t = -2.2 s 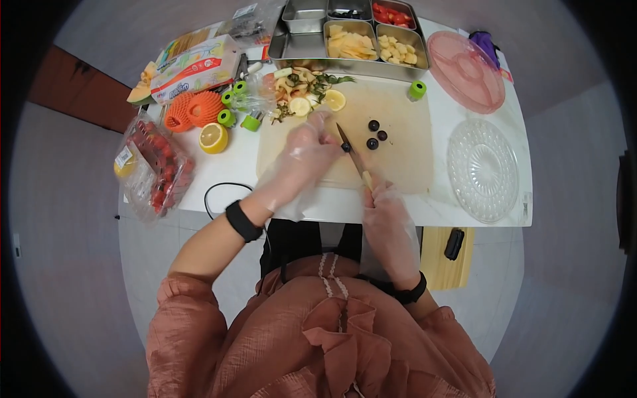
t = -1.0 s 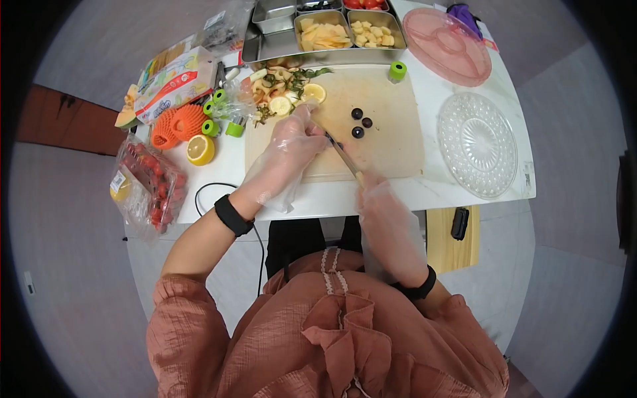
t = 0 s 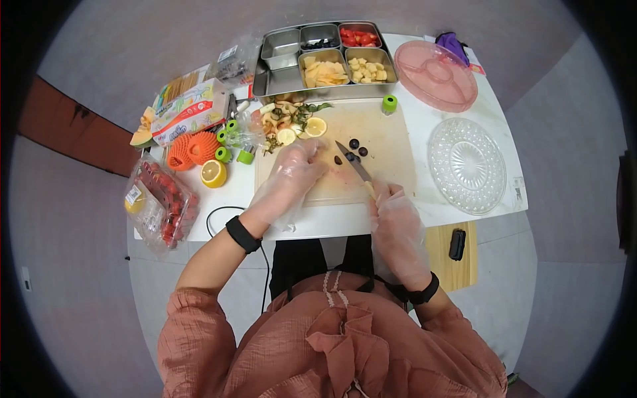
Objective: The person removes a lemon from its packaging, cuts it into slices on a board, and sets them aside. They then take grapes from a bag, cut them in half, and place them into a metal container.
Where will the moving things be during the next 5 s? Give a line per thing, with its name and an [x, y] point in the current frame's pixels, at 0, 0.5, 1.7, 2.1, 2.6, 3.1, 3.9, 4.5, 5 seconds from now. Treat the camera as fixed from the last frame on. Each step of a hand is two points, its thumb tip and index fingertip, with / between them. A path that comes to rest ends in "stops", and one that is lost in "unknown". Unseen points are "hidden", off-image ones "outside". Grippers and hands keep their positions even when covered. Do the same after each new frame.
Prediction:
knife with pale wooden handle: [364, 176] [367, 174] [377, 166] [393, 153] [397, 151] [399, 150] [397, 150] [395, 149] [353, 184]
dark grape: [342, 158] [335, 162] [332, 153] [309, 38] [314, 42] hidden hidden hidden hidden
dark grape: [356, 159] [356, 159] [356, 159] [356, 159] [356, 159] [356, 159] [356, 159] [348, 162] [329, 171]
left hand: [322, 166]/[322, 148] [334, 166]/[333, 158] [333, 163]/[337, 145] [307, 45]/[306, 43] [305, 47]/[308, 44] [328, 60]/[325, 60] [350, 179]/[351, 163] [348, 171]/[346, 158] [332, 179]/[328, 173]
right hand: [374, 203]/[377, 184] [378, 204]/[379, 185] [388, 196]/[389, 176] [399, 180]/[403, 162] [398, 177]/[404, 159] [401, 175]/[404, 156] [398, 172]/[402, 157] [398, 174]/[401, 158] [362, 207]/[363, 195]

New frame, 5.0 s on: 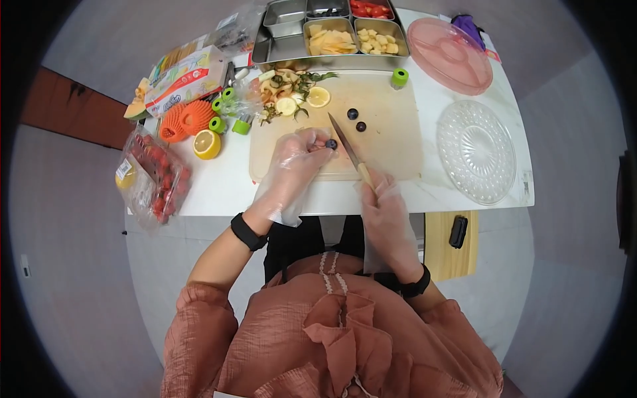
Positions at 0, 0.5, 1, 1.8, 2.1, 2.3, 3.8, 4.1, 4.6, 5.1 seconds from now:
knife with pale wooden handle: [355, 159] [347, 158] [348, 159] [347, 159] [345, 157] [347, 161] [354, 164] [371, 157] [372, 168] [365, 171]
left hand: [334, 154]/[329, 146] [332, 150]/[326, 147] [329, 149]/[326, 146] [329, 148]/[325, 147] [327, 148]/[322, 149] [327, 146]/[321, 148] [326, 152]/[316, 137] [332, 154]/[321, 128] [339, 150]/[331, 125] [340, 147]/[335, 125]
right hand: [365, 186]/[366, 173] [355, 184]/[359, 167] [357, 186]/[358, 168] [356, 187]/[363, 181] [356, 185]/[362, 167] [358, 189]/[363, 171] [362, 198]/[368, 181] [380, 189]/[385, 182] [383, 193]/[387, 188] [377, 194]/[380, 185]

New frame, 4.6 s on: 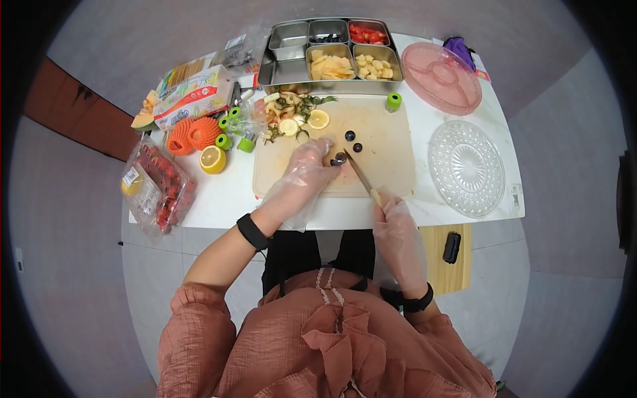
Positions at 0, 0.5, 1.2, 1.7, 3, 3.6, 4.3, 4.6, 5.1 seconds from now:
knife with pale wooden handle: [367, 185] [361, 188] [393, 153] [394, 145] [395, 146] [394, 146] [394, 146] [394, 144] [358, 181]
dark grape: [338, 159] [333, 157] [320, 131] hidden hidden hidden hidden hidden hidden
dark grape: [349, 135] [349, 135] [349, 135] [349, 135] [349, 135] [349, 136] [240, 165] [324, 171] [332, 164]
left hand: [337, 169]/[331, 146] [338, 166]/[334, 145] [327, 140]/[325, 132] [304, 45]/[304, 45] [326, 119]/[320, 116] [342, 139]/[359, 130] [248, 188]/[249, 156] [324, 183]/[326, 169] [333, 171]/[332, 161]
right hand: [377, 208]/[382, 204] [372, 209]/[375, 201] [397, 176]/[400, 164] [397, 167]/[399, 154] [397, 168]/[400, 154] [396, 164]/[400, 151] [397, 164]/[399, 155] [398, 165]/[400, 154] [368, 203]/[368, 187]

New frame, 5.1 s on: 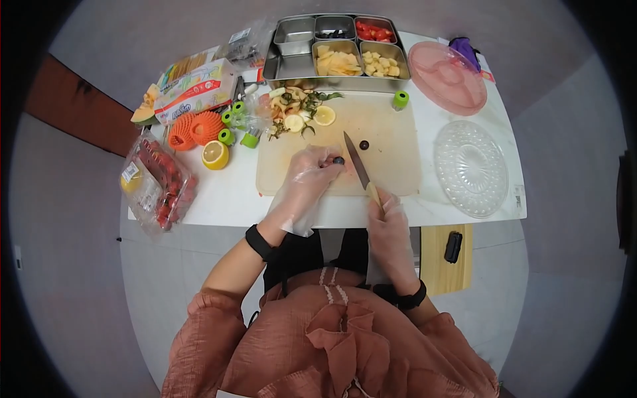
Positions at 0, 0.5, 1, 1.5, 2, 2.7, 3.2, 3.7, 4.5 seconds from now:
knife with pale wooden handle: [365, 179] [356, 179] [354, 176] [354, 177] [352, 173] [350, 172] [349, 173] [349, 177] [351, 186]
left hand: [340, 168]/[339, 158] [338, 167]/[337, 163] [337, 166]/[334, 165] [334, 166]/[333, 167] [334, 165]/[333, 169] [334, 165]/[333, 164] [332, 162]/[332, 163] [332, 163]/[333, 169] [331, 166]/[330, 169]
right hand: [374, 201]/[374, 185] [362, 201]/[365, 181] [358, 199]/[363, 177] [358, 200]/[363, 181] [356, 197]/[362, 178] [354, 196]/[360, 178] [354, 199]/[359, 182] [353, 201]/[358, 187] [359, 213]/[362, 199]

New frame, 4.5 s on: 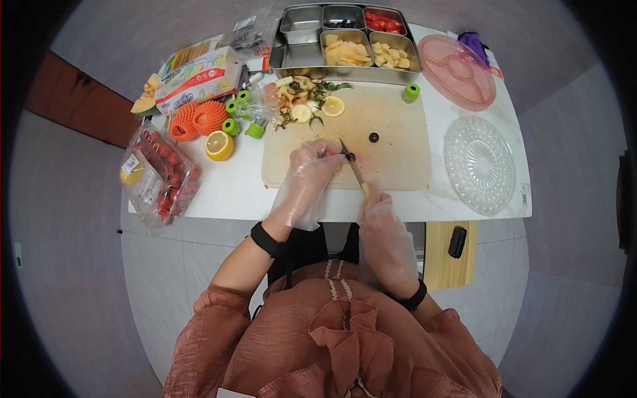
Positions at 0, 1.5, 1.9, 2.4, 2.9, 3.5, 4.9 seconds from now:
knife with pale wooden handle: [360, 179] [386, 163] [377, 170] [371, 166] [400, 136] [404, 137] [407, 133]
dark grape: [350, 156] [344, 142] hidden hidden hidden [342, 20] hidden
left hand: [340, 158]/[338, 162] [348, 150]/[344, 143] [347, 155]/[360, 142] [345, 153]/[351, 143] [329, 67]/[327, 64] [333, 21]/[332, 19] [373, 149]/[378, 141]
right hand: [369, 207]/[372, 193] [392, 191]/[398, 172] [390, 200]/[388, 179] [384, 190]/[380, 171] [401, 161]/[408, 141] [404, 162]/[410, 144] [406, 157]/[414, 139]

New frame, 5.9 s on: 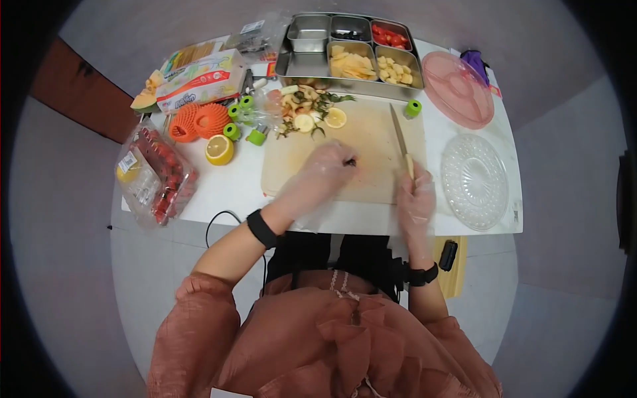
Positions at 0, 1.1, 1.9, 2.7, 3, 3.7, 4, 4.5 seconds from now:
knife with pale wooden handle: [405, 150] [405, 152] [392, 180] [364, 185] [362, 183] [361, 187] stops
left hand: [355, 172]/[351, 162] [345, 178]/[349, 169] [353, 178]/[354, 156] [347, 178]/[342, 163] [345, 175]/[340, 159] [340, 169]/[334, 160] stops
right hand: [404, 177]/[410, 158] [405, 176]/[410, 161] [396, 206]/[400, 198] [367, 212]/[374, 195] [365, 211]/[374, 190] [363, 213]/[372, 195] [360, 212]/[370, 199] [363, 220]/[375, 202]

